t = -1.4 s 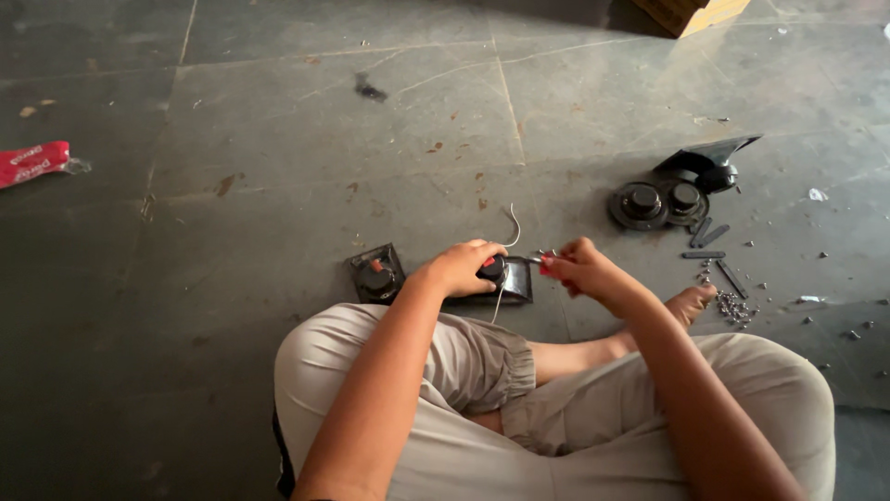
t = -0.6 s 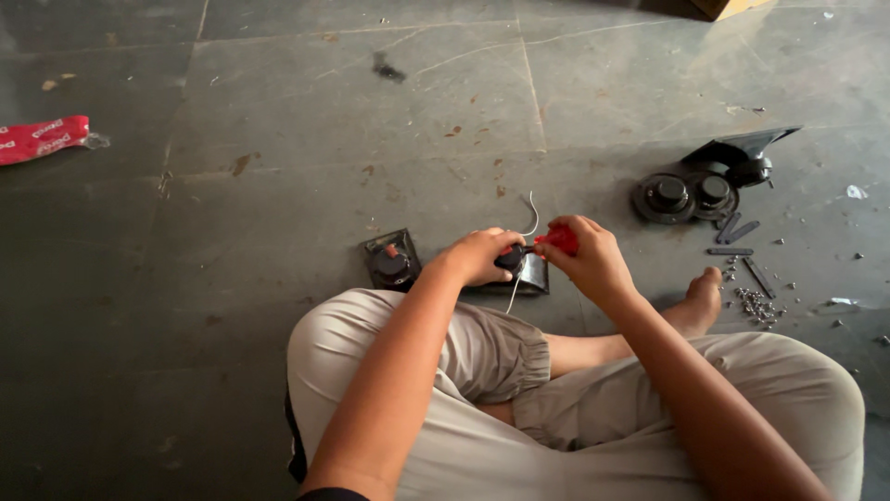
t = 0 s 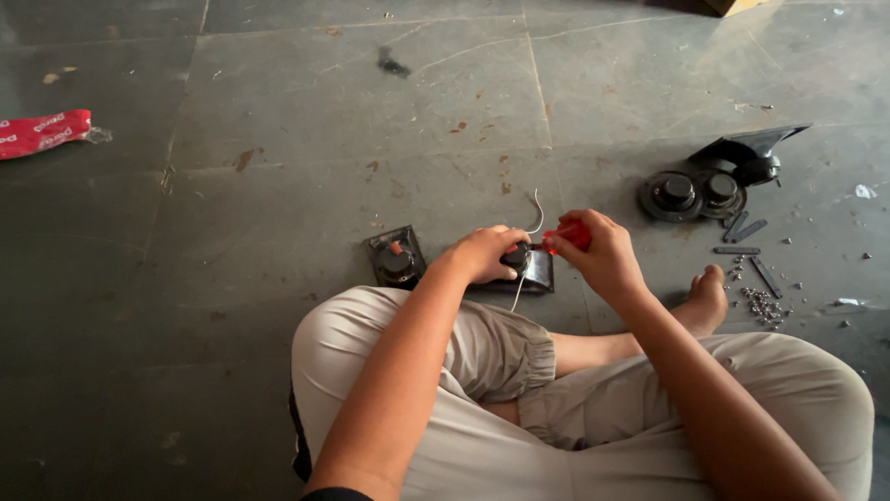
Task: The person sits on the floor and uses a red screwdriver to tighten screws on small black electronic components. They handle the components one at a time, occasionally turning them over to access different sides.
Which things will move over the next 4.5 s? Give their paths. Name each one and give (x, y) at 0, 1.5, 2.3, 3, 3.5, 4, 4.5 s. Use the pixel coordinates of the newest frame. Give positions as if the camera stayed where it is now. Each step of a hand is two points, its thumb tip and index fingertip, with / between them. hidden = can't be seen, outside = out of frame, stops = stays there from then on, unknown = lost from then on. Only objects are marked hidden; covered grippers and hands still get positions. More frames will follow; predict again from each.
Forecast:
red screwdriver: (563, 239) (545, 243) (542, 248) (544, 247) (527, 239) (538, 240) (535, 241)
right hand: (549, 242)/(565, 220) (544, 240)/(574, 229) (546, 238)/(557, 231) (544, 252)/(554, 225) (521, 246)/(528, 224) (534, 235)/(548, 223) (528, 249)/(530, 220)

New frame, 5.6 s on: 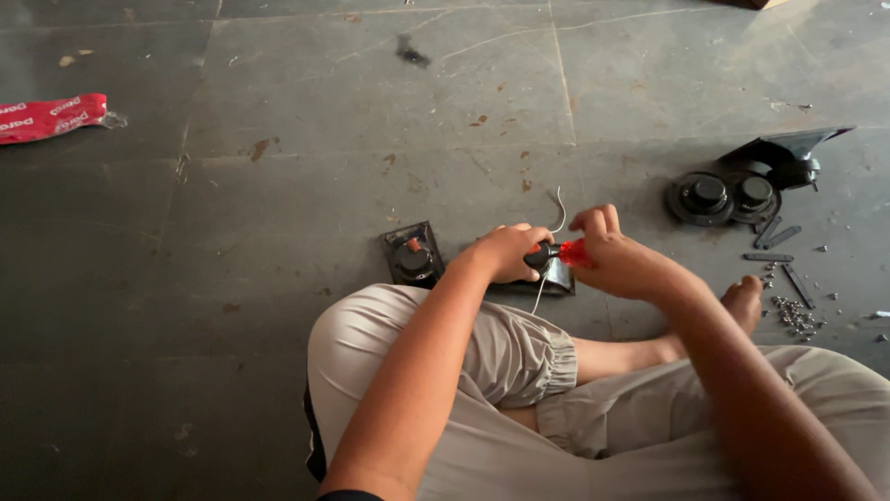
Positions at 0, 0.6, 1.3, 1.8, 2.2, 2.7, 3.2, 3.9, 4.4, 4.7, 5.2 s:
red screwdriver: (572, 252) (553, 268) (576, 237) (557, 242) (556, 246) (554, 251) (601, 257) (606, 331) stops
small metal screw: hidden hidden hidden hidden hidden hidden hidden (604, 267) (608, 252) (555, 263) (606, 227)
right hand: (567, 258)/(575, 223) (551, 290)/(544, 245) (567, 243)/(589, 212) (558, 236)/(578, 231) (543, 240)/(572, 219) (560, 238)/(565, 239) (616, 257)/(609, 244) (609, 271)/(609, 260) (611, 248)/(614, 246) (565, 265)/(563, 257) (608, 230)/(607, 227)

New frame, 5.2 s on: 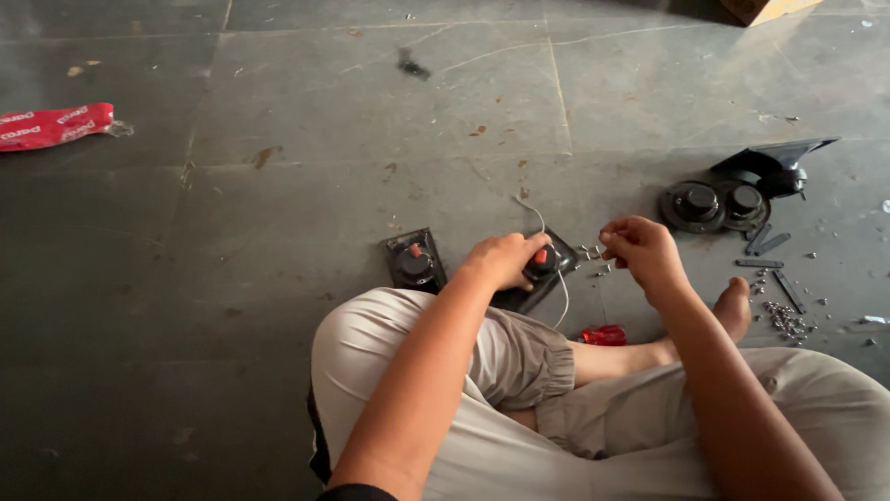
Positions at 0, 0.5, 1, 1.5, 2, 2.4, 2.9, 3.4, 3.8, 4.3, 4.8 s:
small metal screw: (602, 234) (562, 256) (560, 263) (558, 263) (558, 263) (557, 268) (561, 263) (563, 266) (559, 264) (557, 264) hidden
left hand: (526, 288)/(541, 247) (528, 281)/(533, 230) (544, 289)/(531, 236) (547, 285)/(534, 239) (550, 281)/(539, 238) (550, 280)/(539, 236) (550, 279)/(537, 234) (553, 277)/(543, 237) (548, 278)/(536, 239) stops
right hand: (604, 236)/(603, 234) (578, 253)/(576, 250) (565, 265)/(567, 259) (562, 266)/(566, 257) (562, 262)/(568, 257) (561, 266)/(566, 263) (570, 261)/(568, 260) (572, 259)/(573, 262) (573, 257)/(570, 258) (563, 260)/(564, 262) (617, 345)/(610, 325)

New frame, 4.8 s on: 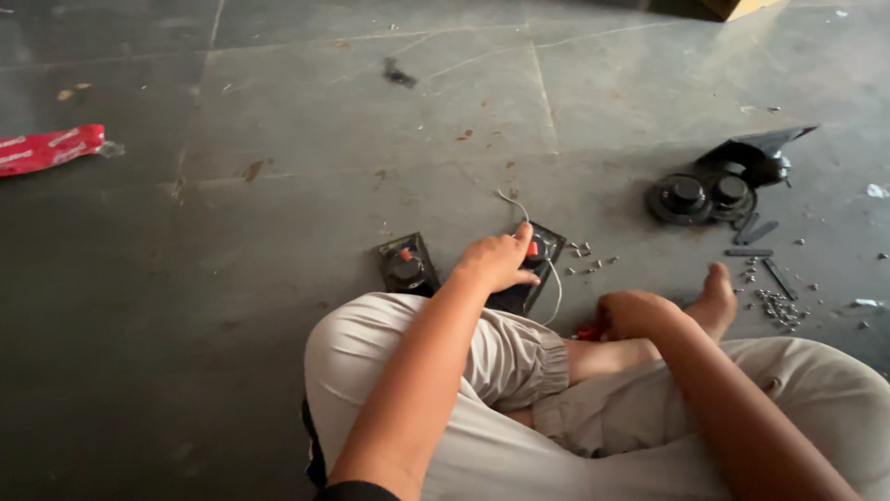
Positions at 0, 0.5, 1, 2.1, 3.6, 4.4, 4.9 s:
red screwdriver: (591, 331) (602, 308) (589, 235) (567, 237) (570, 237) (557, 245) (559, 240)
right hand: (612, 339)/(605, 320) (602, 316)/(612, 293) (586, 248)/(592, 221) (559, 243)/(570, 210) (570, 232)/(586, 212) (552, 233)/(574, 234) (558, 242)/(560, 216)

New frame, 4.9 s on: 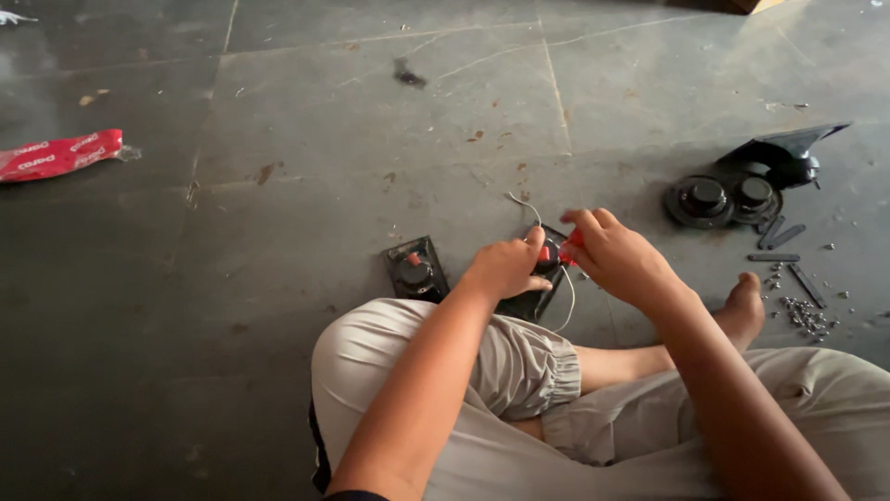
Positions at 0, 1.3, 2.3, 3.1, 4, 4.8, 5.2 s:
red screwdriver: (570, 248) (574, 243) (576, 235) (582, 236) (568, 246) (594, 248) (597, 249)
black horn tweeter with white wires: (541, 271) (541, 268) (543, 266) (544, 266) (552, 268) (564, 262) (563, 260)
left hand: (549, 289)/(530, 242) (551, 287)/(531, 242) (550, 285)/(532, 240) (552, 285)/(533, 241) (562, 280)/(545, 233) (572, 278)/(553, 226) (572, 277)/(553, 227)
right hand: (570, 249)/(572, 222) (567, 260)/(576, 222) (567, 236)/(593, 222) (567, 241)/(586, 223) (567, 250)/(598, 241) (609, 254)/(608, 238) (586, 238)/(619, 247)

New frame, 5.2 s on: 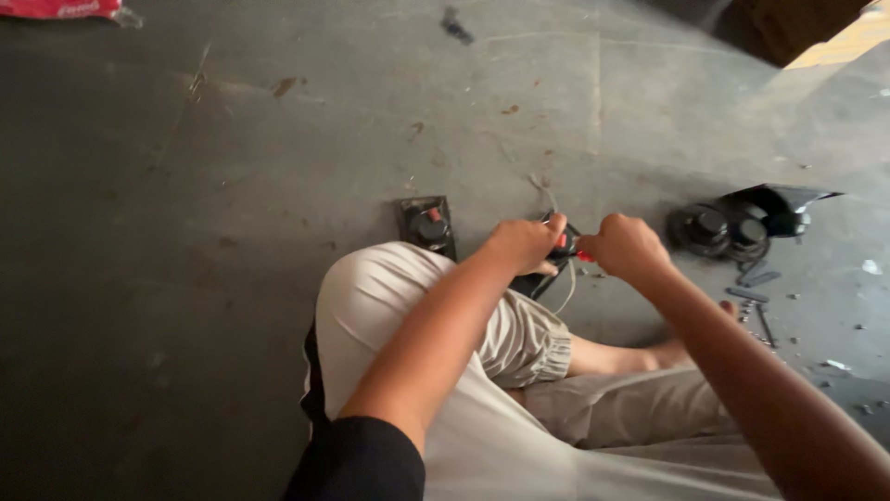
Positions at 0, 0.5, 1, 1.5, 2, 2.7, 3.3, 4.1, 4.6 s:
right hand: (579, 241)/(605, 257) (609, 253)/(602, 243) (590, 245)/(622, 266) (615, 258)/(598, 243) (590, 265)/(616, 241) (607, 258)/(585, 246) (583, 247)/(610, 257) (616, 268)/(586, 252) (603, 267)/(601, 255)

